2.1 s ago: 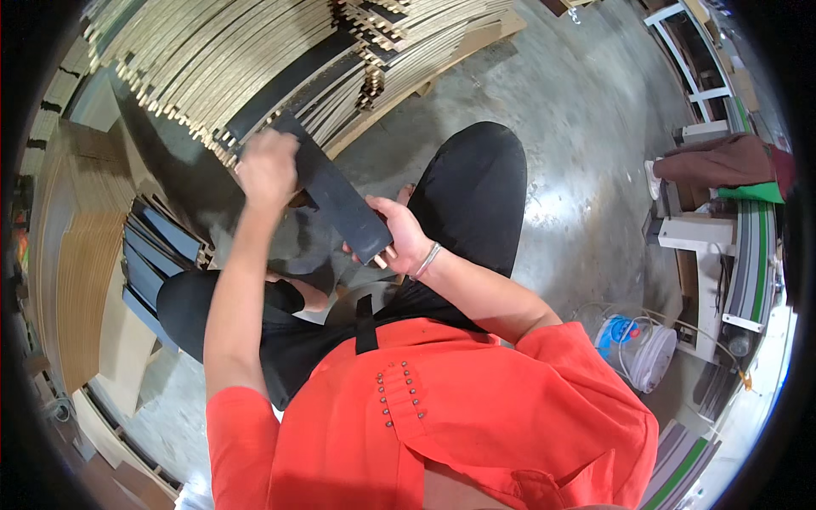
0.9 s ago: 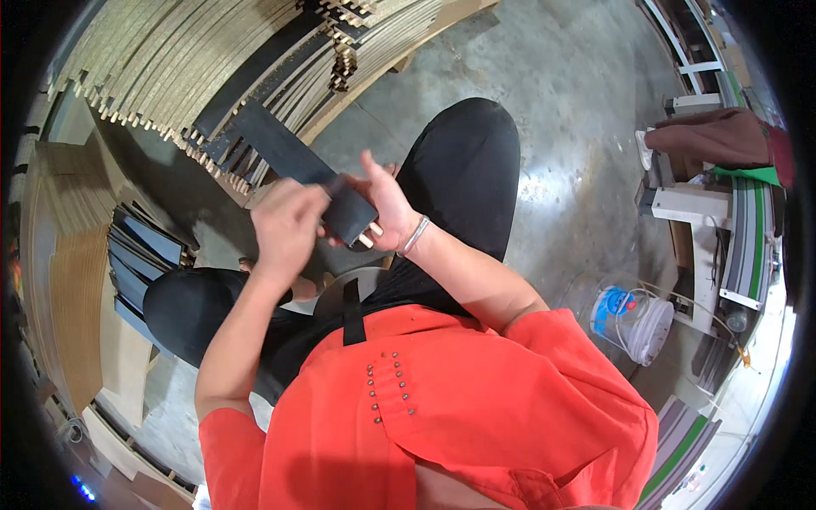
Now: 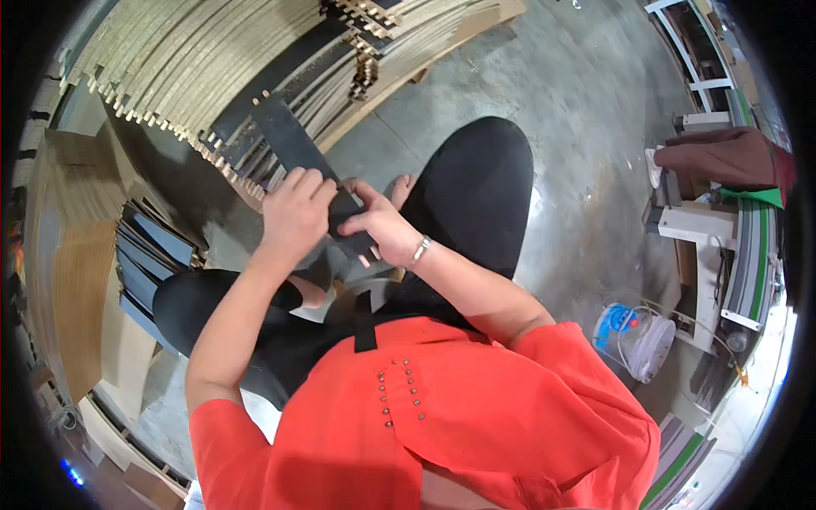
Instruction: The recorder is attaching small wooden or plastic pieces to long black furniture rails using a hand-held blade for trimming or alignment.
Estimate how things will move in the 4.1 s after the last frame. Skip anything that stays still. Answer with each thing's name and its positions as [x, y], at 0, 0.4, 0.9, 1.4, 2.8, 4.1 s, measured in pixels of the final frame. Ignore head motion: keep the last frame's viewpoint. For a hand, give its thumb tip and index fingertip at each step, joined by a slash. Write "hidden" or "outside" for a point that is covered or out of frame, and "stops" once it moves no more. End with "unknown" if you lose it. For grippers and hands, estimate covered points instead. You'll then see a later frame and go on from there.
small metal blade: hidden hidden hidden [240, 225] [223, 216] [246, 197]
black rail with dowels: [312, 175] [314, 169] [295, 173] [155, 248] [120, 315] hidden
black rail with dowels: hidden hidden hidden hidden [299, 97] [341, 160]
left hand: [324, 192]/[328, 191] [298, 161]/[296, 165] [337, 233]/[339, 228] [242, 233]/[232, 232] [223, 222]/[219, 223] [247, 205]/[243, 205]
right hand: [338, 228]/[337, 191] [348, 231]/[335, 204] [373, 171]/[337, 201] [256, 230]/[260, 227] [256, 128]/[269, 138] [353, 202]/[364, 180]

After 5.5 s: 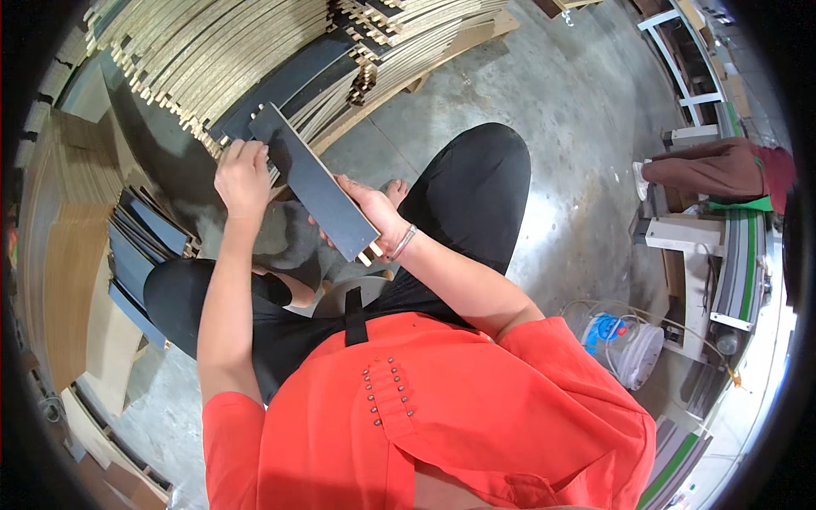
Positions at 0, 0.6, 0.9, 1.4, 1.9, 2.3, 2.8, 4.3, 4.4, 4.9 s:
small metal blade: hidden hidden hidden hidden hidden hidden hidden [292, 236] [235, 217] [170, 247]
black rail with dowels: [316, 182] [332, 168] [336, 168] [333, 166] [338, 159] [334, 162] [318, 168] [270, 186] [221, 218] [113, 247]
left hand: [271, 155]/[269, 156] [304, 155]/[303, 157] [274, 129]/[274, 129] [368, 244]/[373, 240] [338, 185]/[342, 185] [283, 145]/[280, 145] [283, 178]/[282, 173] [287, 248]/[280, 243] [237, 236]/[231, 232] [176, 263]/[173, 263]
right hand: [344, 176]/[317, 188] [355, 174]/[326, 186] [355, 171]/[324, 188] [350, 165]/[326, 177] [352, 157]/[332, 174] [347, 160]/[325, 179] [319, 193]/[307, 183] [326, 178]/[309, 199] [275, 192]/[271, 207] [153, 249]/[150, 224]

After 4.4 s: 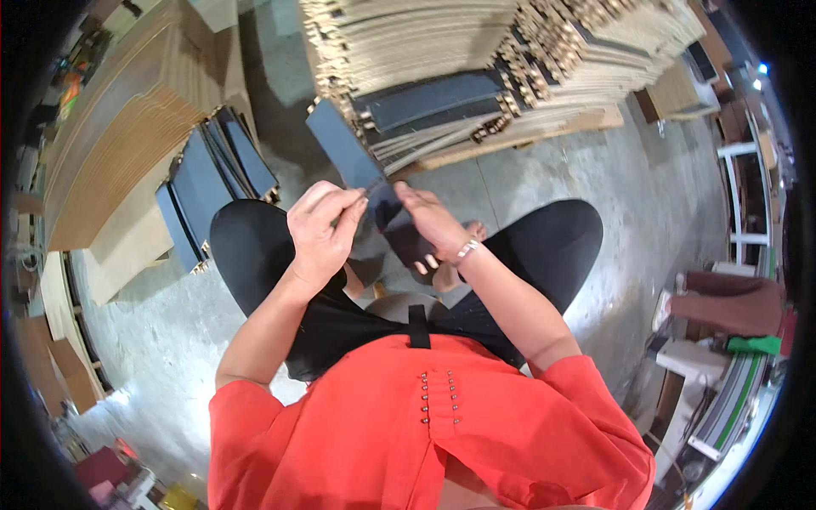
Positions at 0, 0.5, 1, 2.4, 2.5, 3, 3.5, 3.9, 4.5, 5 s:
small metal blade: [370, 190] [290, 183] [272, 193] [386, 177] [397, 173] hidden hidden hidden hidden hidden
black rail with dowels: [370, 185] [203, 151] [205, 164] [205, 164] [205, 164] hidden hidden hidden hidden hidden
black rail with dowels: [433, 98] [433, 98] [433, 98] [441, 162] [441, 174] [451, 170] [449, 172] [447, 175] [451, 165] [443, 174]
left hand: [362, 208]/[360, 201] [288, 202]/[284, 200] [279, 205]/[278, 206] [373, 194]/[370, 192] [378, 188]/[376, 185] [431, 182]/[435, 179] [414, 106]/[414, 107] [397, 97]/[397, 97] [454, 226]/[449, 225] [445, 204]/[446, 201]
right hand: [399, 185]/[382, 196] [233, 176]/[240, 151] [317, 162]/[327, 166] [448, 198]/[453, 183] [451, 209]/[448, 191] [481, 185]/[444, 196] [472, 190]/[441, 200] [473, 203]/[442, 210] [477, 199]/[454, 208] [447, 216]/[451, 200]

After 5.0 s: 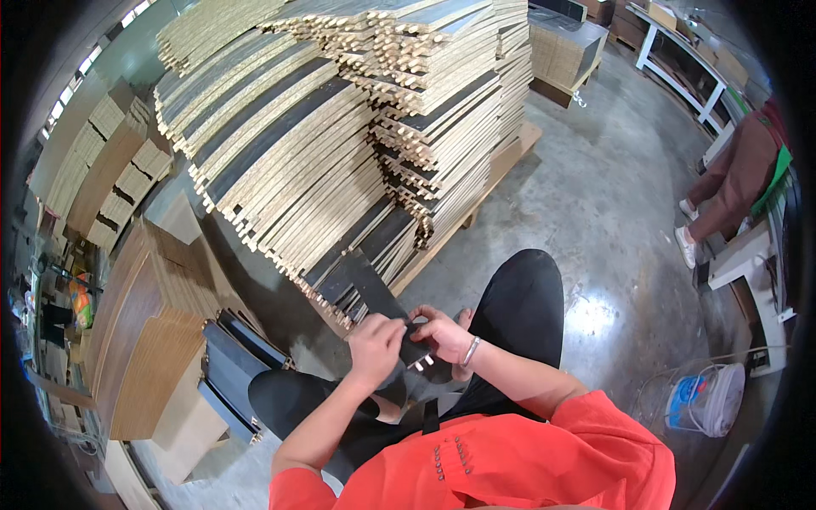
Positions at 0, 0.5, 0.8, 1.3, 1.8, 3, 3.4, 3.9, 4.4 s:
small metal blade: hidden hidden hidden hidden [360, 313] [259, 317] [279, 299] [315, 299] hidden
black rail with dowels: [385, 306] [395, 304] [393, 310] [398, 314] [354, 333] [234, 357] [234, 357] hidden hidden
black rail with dowels: hidden hidden [379, 242] [379, 242] [379, 242] [379, 242] [375, 249] [382, 292] [397, 310]
left hand: [398, 327]/[397, 325] [400, 313]/[400, 311] [355, 270]/[355, 271] [363, 266]/[366, 266] [352, 319]/[349, 312] [261, 333]/[252, 328] [280, 313]/[277, 308] [316, 309]/[313, 305] [381, 313]/[381, 312]
right hand: [411, 332]/[411, 317] [429, 300]/[407, 321] [424, 305]/[401, 328] [426, 304]/[403, 326] [378, 341]/[375, 344] [315, 337]/[324, 342] [350, 273]/[361, 284] [389, 304]/[394, 304] [416, 305]/[396, 322]

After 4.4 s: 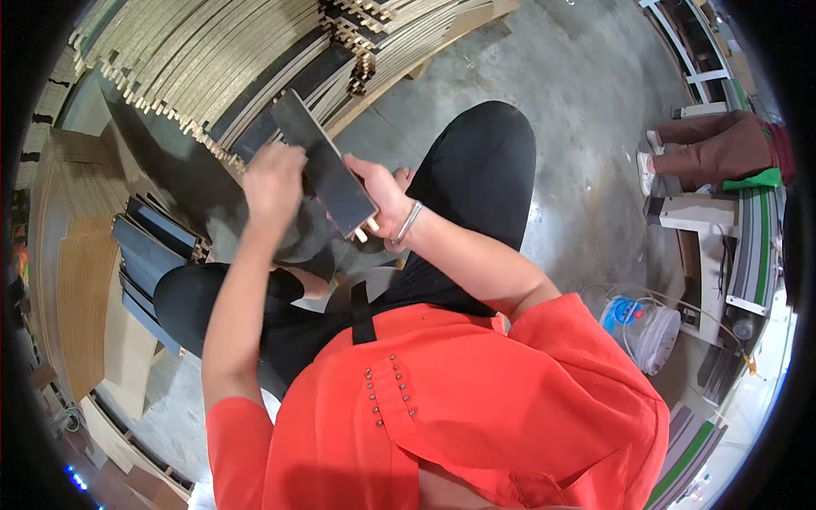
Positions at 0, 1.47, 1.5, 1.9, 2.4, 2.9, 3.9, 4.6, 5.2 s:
small metal blade: hidden hidden hidden hidden hidden hidden hidden [305, 220] [138, 253]
black rail with dowels: [324, 163] [319, 163] [318, 162] [321, 165] [314, 175] [318, 172] [322, 164] [238, 193] [114, 278]
left hand: [302, 166]/[302, 165] [351, 219]/[351, 222] [336, 198]/[336, 201] [315, 210]/[316, 205] [302, 167]/[303, 164] [274, 133]/[274, 132] [324, 194]/[324, 196] [296, 232]/[289, 230] [149, 270]/[145, 272]
right hand: [347, 157]/[321, 179] [350, 167]/[326, 183] [348, 167]/[325, 185] [337, 165]/[323, 186] [332, 198]/[334, 190] [340, 177]/[315, 190] [339, 162]/[319, 188] [305, 169]/[299, 191] [139, 276]/[145, 258]

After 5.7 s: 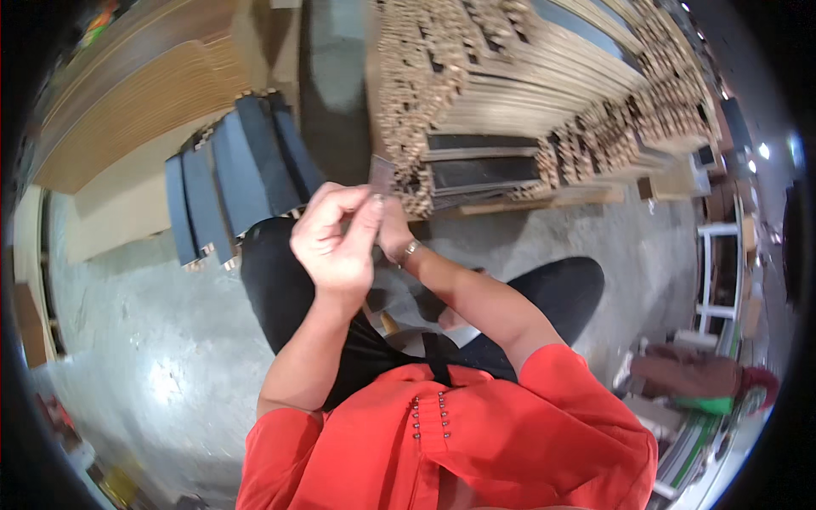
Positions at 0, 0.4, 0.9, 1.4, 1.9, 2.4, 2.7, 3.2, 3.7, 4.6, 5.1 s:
small metal blade: [381, 177] [405, 183] [415, 193] [434, 204] hidden hidden hidden hidden hidden hidden [459, 192]
black rail with dowels: [485, 171] [483, 167] [463, 164] [476, 224] [464, 238] [467, 240] [467, 243] [468, 234] [473, 231] [465, 237] [471, 238]
left hand: [373, 201]/[369, 199] [400, 200]/[402, 197] [409, 207]/[409, 206] [427, 216]/[426, 214] [474, 227]/[472, 226] [467, 219]/[471, 218] [462, 185]/[465, 187] [487, 286]/[487, 289] [486, 255]/[492, 256] [460, 168]/[458, 169] [452, 201]/[459, 199]
right hand: [351, 202]/[355, 211] [449, 161]/[448, 180] [438, 175]/[445, 183] [488, 240]/[481, 236] [485, 247]/[464, 251] [487, 252]/[465, 253] [490, 252]/[470, 253] [491, 247]/[472, 250] [493, 243]/[477, 246] [488, 250]/[464, 252] [480, 253]/[469, 251]

